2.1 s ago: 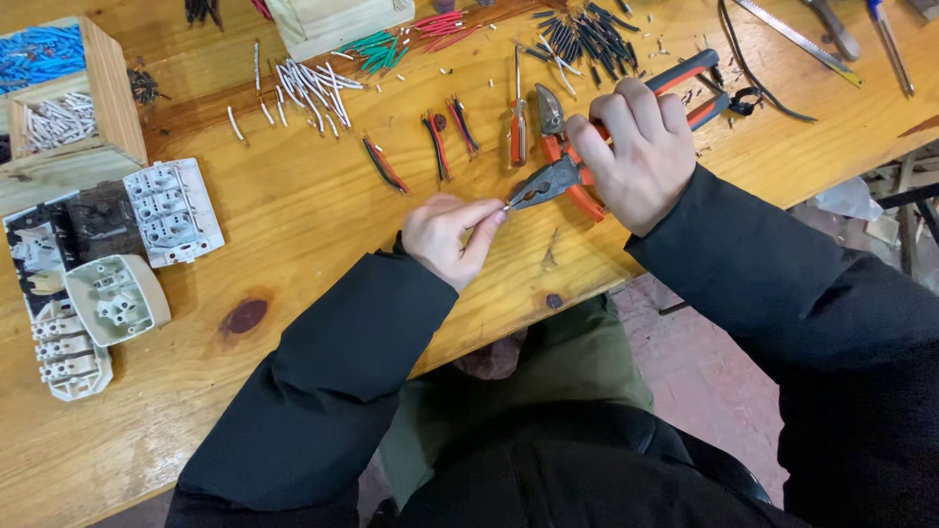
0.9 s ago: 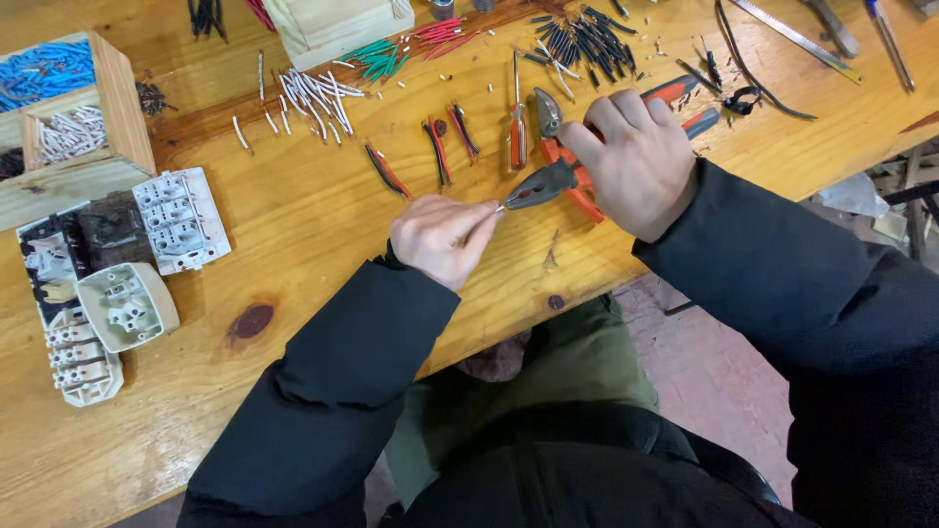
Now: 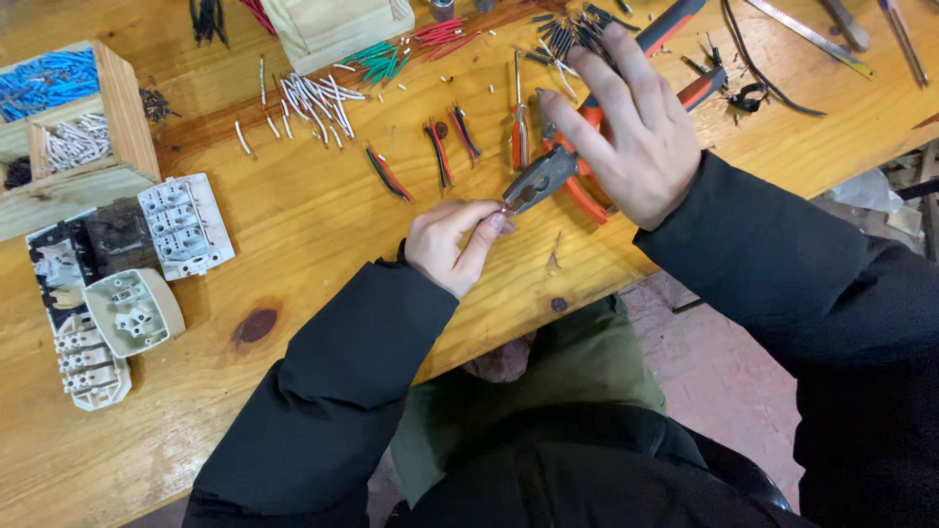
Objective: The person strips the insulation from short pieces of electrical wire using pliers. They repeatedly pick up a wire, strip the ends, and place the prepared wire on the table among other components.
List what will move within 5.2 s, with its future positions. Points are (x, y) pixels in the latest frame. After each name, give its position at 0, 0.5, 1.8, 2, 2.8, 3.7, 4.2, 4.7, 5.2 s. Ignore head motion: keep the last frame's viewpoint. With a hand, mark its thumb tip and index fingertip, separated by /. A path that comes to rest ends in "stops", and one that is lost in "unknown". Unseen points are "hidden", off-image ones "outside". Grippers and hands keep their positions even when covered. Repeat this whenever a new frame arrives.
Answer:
orange and grey combination pliers: (587, 144) (590, 138) (585, 167) (590, 144) (583, 141) (588, 144) (592, 133) (578, 139) (577, 142)
short white wire piece: (502, 213) (501, 212) (493, 204) (486, 200) (502, 216) (495, 208) stops
left hand: (499, 217)/(507, 213) (504, 219)/(504, 216) (492, 204)/(490, 206) (482, 205)/(485, 202) (496, 218)/(514, 228) (492, 215)/(491, 205) stops
right hand: (573, 106)/(551, 95) (570, 100)/(560, 102) (603, 155)/(561, 137) (599, 123)/(567, 93) (566, 92)/(555, 99) (581, 94)/(571, 109) (624, 88)/(581, 80) (577, 89)/(552, 77) (584, 90)/(565, 104)

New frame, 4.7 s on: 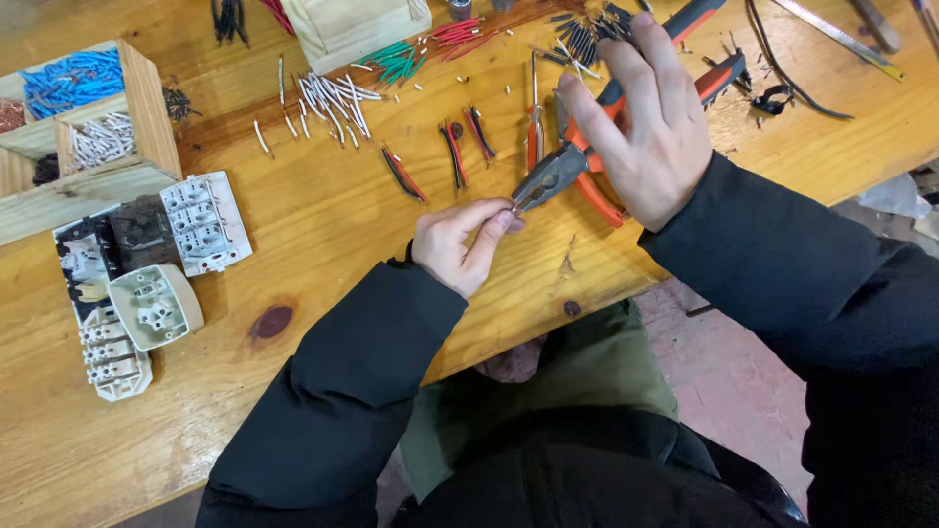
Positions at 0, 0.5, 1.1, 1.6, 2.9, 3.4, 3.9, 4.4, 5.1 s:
orange and grey combination pliers: (596, 141) (595, 144) (597, 139) (596, 139) (600, 141) (604, 147) (660, 109) (678, 99) (643, 109)
short white wire piece: (512, 211) (510, 211) (507, 203) (506, 204) (510, 205) (503, 199) (495, 192) (499, 188) (508, 196)
left hand: (507, 215)/(516, 211) (505, 213)/(508, 209) (509, 208)/(503, 188) (506, 210)/(507, 201) (506, 209)/(515, 212) (493, 208)/(501, 199) (497, 199)/(498, 192) (495, 193)/(498, 189) (509, 197)/(511, 194)
right hand: (597, 90)/(571, 78) (604, 91)/(584, 106) (605, 107)/(588, 107) (597, 98)/(590, 107) (596, 84)/(591, 98) (598, 111)/(604, 118) (650, 129)/(659, 86) (658, 134)/(697, 81) (630, 133)/(662, 103)

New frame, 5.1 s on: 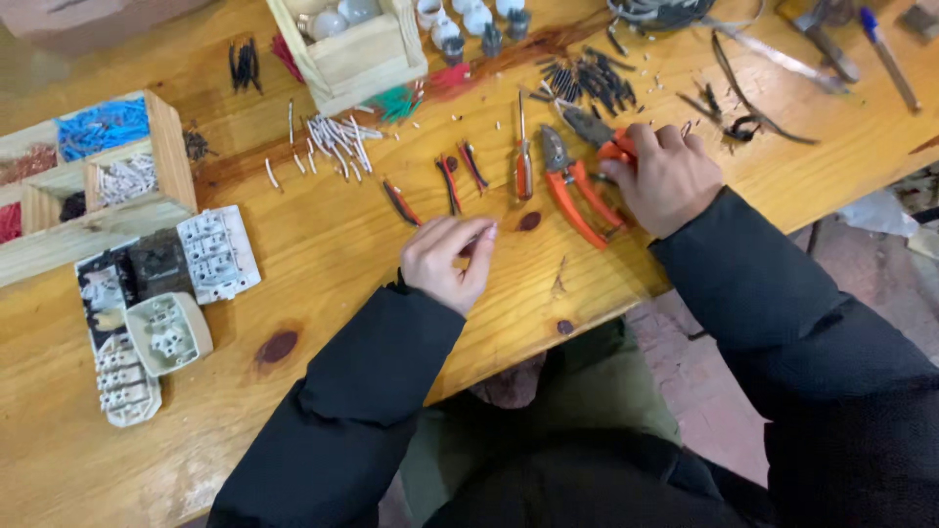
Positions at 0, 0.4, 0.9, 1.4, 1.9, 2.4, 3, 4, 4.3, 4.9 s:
short white wire piece: (493, 226) (503, 237) (503, 237) (501, 231) (506, 237) (503, 237) (495, 224) (500, 229) (499, 234) (581, 237)
left hand: (494, 227)/(496, 224) (496, 238)/(502, 239) (498, 239)/(500, 238) (498, 237)/(501, 224) (494, 242)/(504, 240) (499, 239)/(501, 233) (489, 229)/(497, 223) (484, 226)/(487, 219) (492, 236)/(494, 231) (527, 257)/(531, 252)
right hand: (607, 167)/(635, 140) (511, 232)/(507, 226) (507, 234)/(505, 232) (511, 225)/(509, 223) (512, 231)/(511, 232) (509, 232)/(509, 231) (520, 215)/(520, 213) (509, 236)/(514, 234) (512, 228)/(514, 234) (592, 254)/(597, 255)

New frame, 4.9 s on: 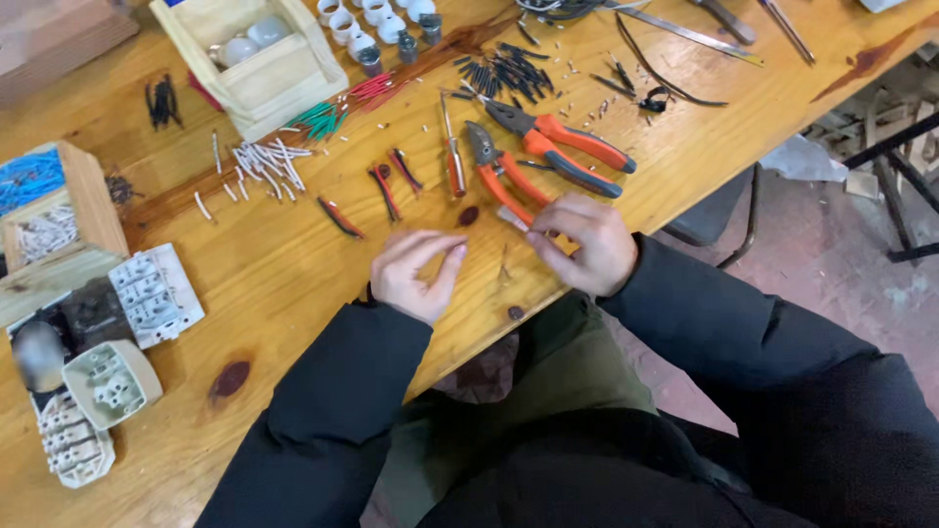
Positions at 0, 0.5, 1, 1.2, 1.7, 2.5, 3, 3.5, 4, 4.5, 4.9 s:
short white wire piece: (514, 220) (598, 108) (570, 121) stops
orange-handled screwdriver: (453, 157) (453, 157) (455, 150) (457, 167) (472, 175) stops
left hand: (462, 246)/(465, 241) (532, 229)/(528, 202) (487, 190)/(482, 172) (482, 199)/(478, 188) (500, 206)/(497, 196) (490, 243)/(479, 226) (400, 250)/(356, 224) (394, 245)/(350, 221) (389, 244)/(350, 221) (476, 199)/(456, 170) (459, 173)/(448, 144)
right hand: (526, 235)/(531, 235) (619, 123)/(627, 129) (584, 162)/(593, 128) (572, 186)/(575, 159) (557, 186)/(573, 170) (558, 178)/(573, 166) (568, 179)/(569, 183) (476, 253)/(480, 249) (468, 253)/(473, 246) (489, 190)/(488, 178) (444, 39)/(445, 14)

